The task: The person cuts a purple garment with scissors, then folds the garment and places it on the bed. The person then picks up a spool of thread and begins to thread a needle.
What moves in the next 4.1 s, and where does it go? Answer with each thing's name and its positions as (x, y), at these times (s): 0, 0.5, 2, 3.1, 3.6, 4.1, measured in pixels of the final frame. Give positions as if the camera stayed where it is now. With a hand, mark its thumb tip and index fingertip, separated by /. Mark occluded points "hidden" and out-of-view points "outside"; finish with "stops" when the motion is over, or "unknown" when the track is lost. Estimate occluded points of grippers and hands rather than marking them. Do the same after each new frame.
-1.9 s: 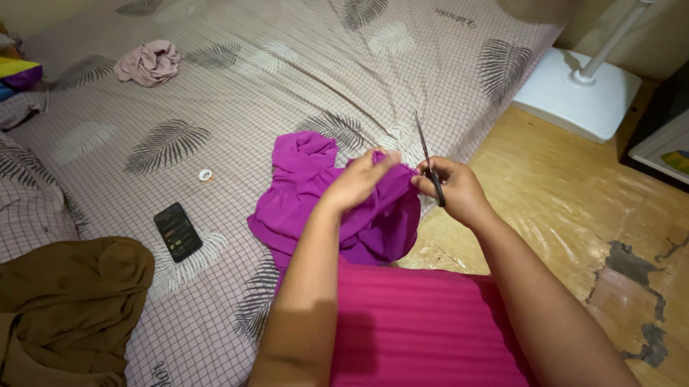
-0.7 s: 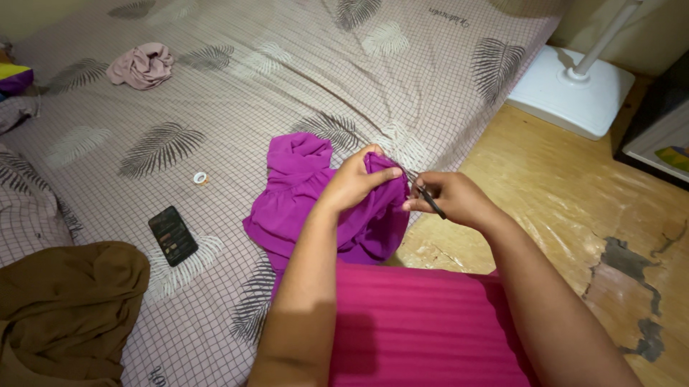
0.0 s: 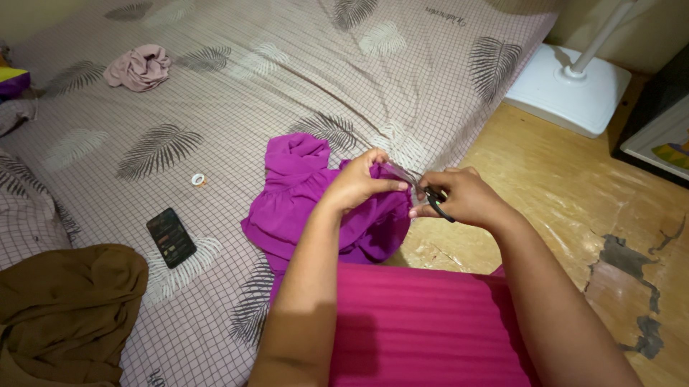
black-handled scissors: (420, 188) (421, 187) (421, 193) (430, 166) (453, 144) (414, 181)
left hand: (404, 187)/(392, 166) (404, 188)/(396, 165) (405, 196)/(397, 173) (402, 195)/(394, 171) (394, 187)/(381, 169) (386, 173)/(371, 160)
right hand: (413, 218)/(423, 195) (412, 218)/(426, 199) (413, 224)/(426, 206) (404, 186)/(413, 165) (424, 159)/(435, 151) (407, 215)/(418, 195)

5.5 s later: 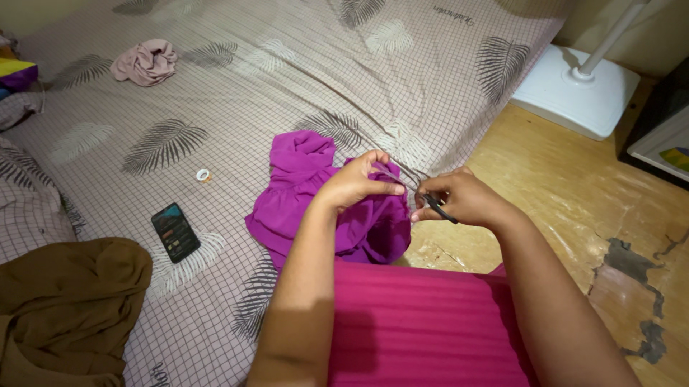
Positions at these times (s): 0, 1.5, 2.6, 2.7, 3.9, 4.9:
purple garment: (321, 202) (331, 207) (329, 210) (329, 209) (330, 209) (335, 209)
black-handled scissors: (420, 191) (413, 164) (403, 174) (403, 174) (420, 181) (423, 193)
left hand: (399, 192)/(391, 168) (371, 158)/(370, 157) (374, 159)/(372, 155) (375, 160)/(372, 156) (391, 169)/(388, 168) (401, 196)/(400, 188)
right hand: (414, 223)/(426, 210) (395, 186)/(404, 172) (388, 202)/(404, 182) (386, 203)/(401, 182) (407, 206)/(422, 191) (419, 225)/(429, 208)

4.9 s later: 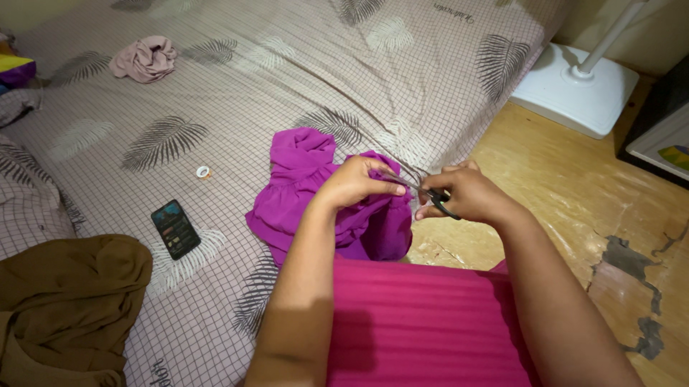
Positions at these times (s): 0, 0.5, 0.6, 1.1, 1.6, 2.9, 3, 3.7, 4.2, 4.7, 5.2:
purple garment: (334, 206) (334, 207) (333, 207) (331, 208) (333, 209) (332, 209) (333, 209) (332, 208) (320, 196) stops
black-handled scissors: (422, 190) (422, 188) (424, 189) (415, 172) (423, 161) (416, 182) (417, 183) (433, 188) (431, 178) (331, 180) (234, 191)
left hand: (400, 193)/(399, 185) (397, 190)/(397, 183) (397, 190)/(397, 184) (386, 172)/(392, 170) (393, 177)/(398, 173) (383, 169)/(389, 169) (384, 168)/(390, 169) (384, 172)/(384, 171) (355, 168)/(349, 167) (291, 205)/(291, 202) (236, 204)/(240, 195)
right hand: (418, 222)/(428, 205) (416, 217)/(428, 202) (416, 213)/(429, 199) (402, 196)/(404, 183) (404, 179)/(407, 177) (407, 211)/(419, 194) (406, 211)/(418, 195) (425, 220)/(435, 204) (413, 193)/(419, 161) (321, 193)/(320, 148) (249, 206)/(247, 177)

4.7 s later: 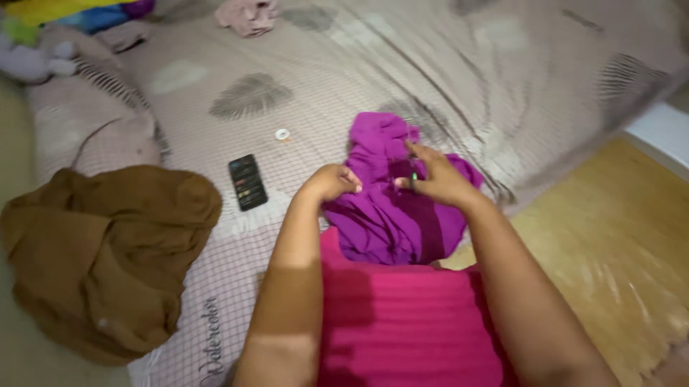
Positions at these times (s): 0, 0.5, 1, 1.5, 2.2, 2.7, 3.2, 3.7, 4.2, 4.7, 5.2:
purple garment: (390, 204) (390, 204) (390, 204) (388, 182) (435, 173) (434, 201) (469, 193) (455, 216) (474, 198) (480, 197) (442, 203)
black-handled scissors: (412, 175) (312, 160) (301, 178) (296, 190) stops
left hand: (359, 188)/(358, 186) (308, 174)/(312, 165) (302, 176)/(303, 176) (352, 188)/(344, 178) (424, 179)/(408, 137) (402, 115)/(435, 127) (400, 148)/(416, 144) (435, 145)/(455, 142) (401, 152)/(386, 115) (440, 137)/(438, 135) (389, 121)/(396, 131)
right hand: (397, 185)/(407, 141) (320, 178)/(326, 151) (317, 172)/(318, 159) (383, 189)/(397, 141) (508, 120)/(485, 120) (522, 180)/(523, 164) (613, 138)/(579, 130) (456, 236)/(457, 193) (592, 142)/(559, 129) (591, 141)/(583, 139) (486, 178)/(479, 175)

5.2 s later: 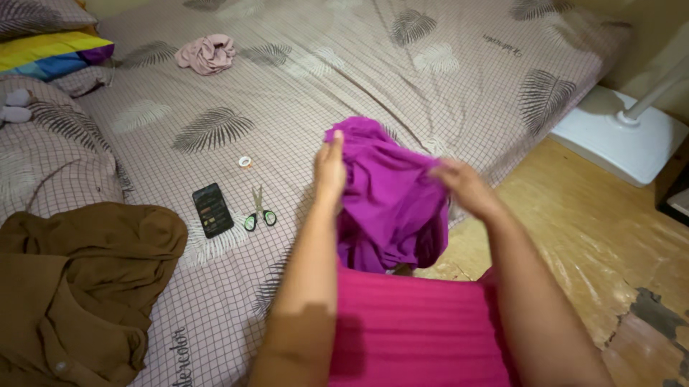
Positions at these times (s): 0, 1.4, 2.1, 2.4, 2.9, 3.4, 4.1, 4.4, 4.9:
purple garment: (390, 199) (378, 196) (394, 192) (405, 218) (397, 215) (390, 200) (393, 210) stops
left hand: (338, 132)/(347, 142) (299, 131)/(330, 118) (303, 140)/(318, 155) (348, 160)/(343, 147) (369, 140)/(382, 141) (312, 130)/(315, 137) (366, 143)/(377, 160) (373, 146)/(395, 154) (359, 159)/(344, 182)
right hand: (431, 174)/(425, 173) (460, 145)/(474, 134) (475, 137)/(464, 138) (473, 140)/(468, 148) (427, 162)/(431, 152) (475, 147)/(469, 153) (425, 174)/(417, 177) (392, 191)/(394, 177) (463, 140)/(464, 124)

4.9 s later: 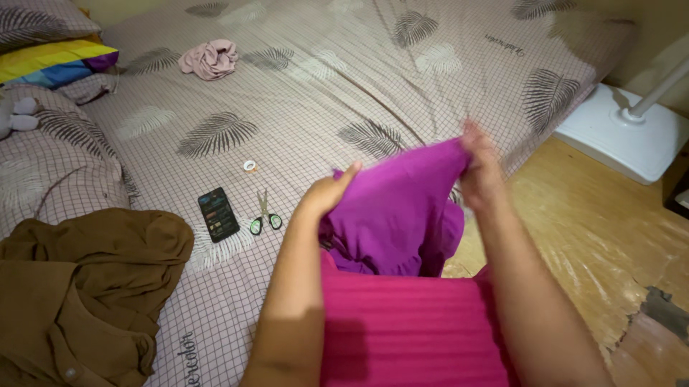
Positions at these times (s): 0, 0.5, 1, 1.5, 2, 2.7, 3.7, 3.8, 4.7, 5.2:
purple garment: (393, 213) (399, 219) (422, 206) (396, 216) (412, 215) (455, 194) (530, 129) (524, 124) (437, 139) (478, 119)
left hand: (361, 162)/(346, 185) (389, 170)/(393, 144) (392, 194)/(375, 201) (368, 143)/(394, 155) (368, 153)/(386, 151) (394, 195)/(395, 163) (451, 18)/outside outside (409, 63)/(434, 74) (472, 74)/(443, 63)
right hand: (464, 140)/(464, 124) (419, 210)/(423, 200) (501, 129)/(486, 124) (405, 200)/(407, 188) (437, 156)/(434, 162) (481, 148)/(471, 141) (626, 108)/(627, 95) (519, 149)/(539, 126) (539, 141)/(519, 158) (640, 69)/(595, 56)

